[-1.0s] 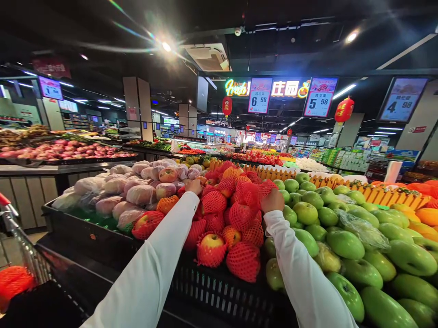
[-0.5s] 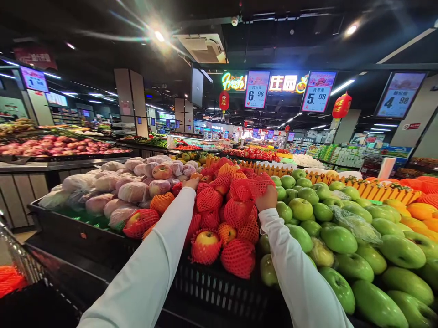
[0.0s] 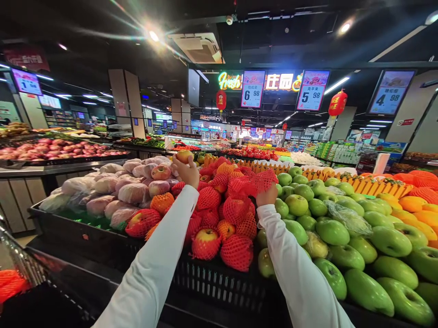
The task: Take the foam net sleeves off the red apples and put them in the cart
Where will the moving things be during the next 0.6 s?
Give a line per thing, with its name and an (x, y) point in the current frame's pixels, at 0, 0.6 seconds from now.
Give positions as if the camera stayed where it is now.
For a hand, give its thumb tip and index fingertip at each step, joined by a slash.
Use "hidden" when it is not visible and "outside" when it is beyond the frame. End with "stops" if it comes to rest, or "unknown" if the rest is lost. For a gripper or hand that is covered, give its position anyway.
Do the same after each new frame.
red-yellow apple: (184, 158) (240, 183)
left hand: (190, 157)/(177, 154) (236, 193)/(250, 178)

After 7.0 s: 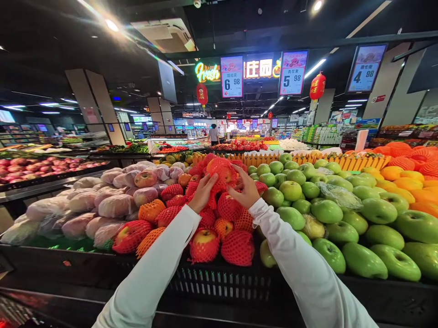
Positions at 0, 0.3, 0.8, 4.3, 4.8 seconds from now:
red-yellow apple: (219, 173) (222, 177) (218, 180) (209, 162) (217, 168)
red foam net sleeve: (222, 174) (224, 178) (221, 181) (217, 181) (238, 177)
left hand: (218, 175)/(220, 174) (225, 180)/(222, 172) (221, 181)/(221, 176) (198, 161)/(208, 167) (211, 159)/(219, 161)
right hand: (227, 187)/(228, 166) (227, 190)/(231, 167) (227, 194)/(222, 169) (227, 184)/(224, 182) (247, 173)/(252, 173)

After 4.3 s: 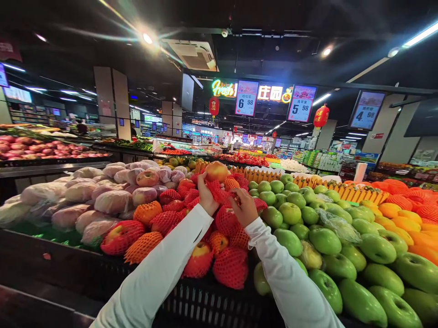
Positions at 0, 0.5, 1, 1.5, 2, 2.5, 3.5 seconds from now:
red-yellow apple: (216, 172) (222, 179) (220, 179) (218, 179) (223, 182) (223, 181) (220, 181)
red foam net sleeve: (220, 192) (241, 192) (251, 192) (238, 191) (238, 193) (234, 196) (244, 187)
left hand: (205, 170)/(213, 177) (218, 170)/(225, 173) unknown
right hand: (229, 197)/(227, 194) (250, 189)/(254, 190) (256, 195)/(259, 185) (247, 188)/(256, 188) (246, 185)/(241, 195) (234, 198)/(234, 201) (241, 198)/(241, 191)

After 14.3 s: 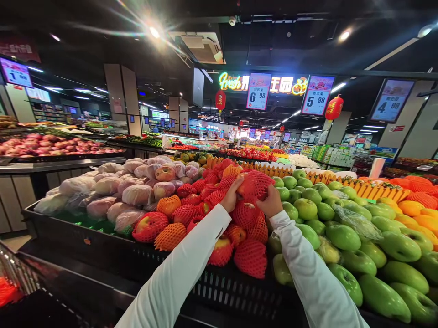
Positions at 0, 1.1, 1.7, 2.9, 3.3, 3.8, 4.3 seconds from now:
red-yellow apple: (249, 186) (238, 176) (244, 178) (264, 184) (265, 184) (265, 184) (260, 187)
red foam net sleeve: (255, 187) (246, 178) (252, 180) (261, 181) (261, 181) (263, 182) (258, 186)
left hand: (245, 177)/(249, 178) (237, 172)/(238, 171) (243, 175)/(241, 175) (255, 181)/(248, 184) (250, 177)/(243, 181) (261, 190)/(254, 190) (250, 179)/(246, 184)
right hand: (253, 197)/(255, 187) (262, 184)/(259, 180) (258, 185)/(261, 178) (255, 190)/(270, 174) (256, 188)/(272, 178) (269, 183)/(273, 184) (263, 182)/(269, 188)

